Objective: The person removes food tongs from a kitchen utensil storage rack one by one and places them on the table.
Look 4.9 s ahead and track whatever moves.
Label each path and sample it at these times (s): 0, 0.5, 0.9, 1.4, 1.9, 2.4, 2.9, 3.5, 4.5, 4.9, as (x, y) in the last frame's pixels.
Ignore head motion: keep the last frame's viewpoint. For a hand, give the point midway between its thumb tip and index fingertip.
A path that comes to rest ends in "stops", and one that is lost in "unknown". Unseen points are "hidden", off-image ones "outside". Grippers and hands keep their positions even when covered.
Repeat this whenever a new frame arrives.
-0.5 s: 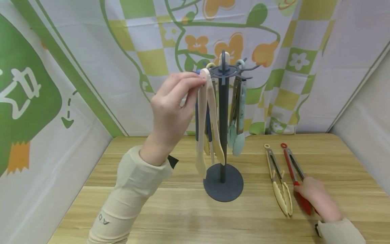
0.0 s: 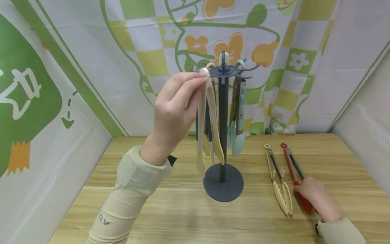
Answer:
left hand: (200, 81) (212, 83) (217, 85) (219, 84) (218, 86) (217, 87) (215, 86) (211, 86) (207, 85) (204, 84)

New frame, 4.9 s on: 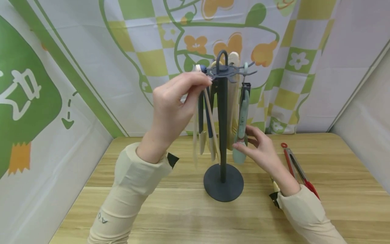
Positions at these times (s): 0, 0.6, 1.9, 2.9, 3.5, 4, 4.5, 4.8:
mint green steel tongs: (243, 115) (245, 117) (247, 119) (250, 115) (253, 113) (258, 114) (266, 117) (272, 121)
right hand: (231, 136) (232, 138) (235, 138) (237, 135) (240, 134) (245, 134) (255, 135) (262, 136)

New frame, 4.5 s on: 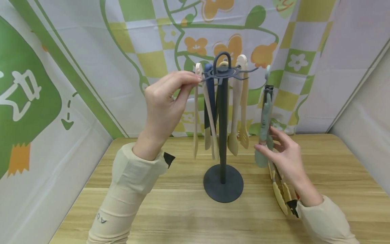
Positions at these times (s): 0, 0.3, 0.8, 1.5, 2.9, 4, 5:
mint green steel tongs: (266, 118) (272, 122) (282, 126) (295, 131) (321, 144) (322, 166) (321, 173)
right hand: (255, 136) (262, 137) (274, 138) (289, 141) (316, 152) (316, 169) (313, 179)

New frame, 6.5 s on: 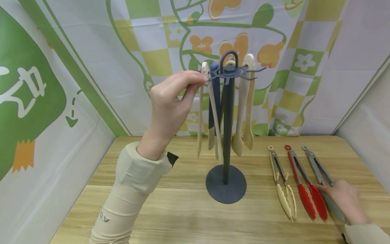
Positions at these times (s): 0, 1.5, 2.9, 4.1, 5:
right hand: (315, 186) (295, 148) (261, 137) (239, 133) (236, 134)

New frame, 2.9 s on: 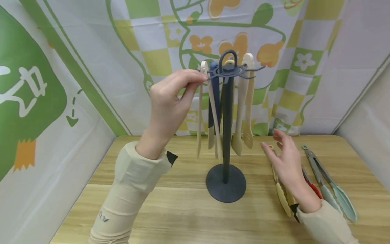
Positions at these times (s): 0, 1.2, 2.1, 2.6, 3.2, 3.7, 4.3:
cream plastic slotted tongs: (245, 104) (245, 104) (245, 104) (248, 102) (252, 101) (256, 107) (258, 115)
right hand: (260, 136) (238, 132) (236, 133) (237, 132) (239, 132) (243, 135) (248, 141)

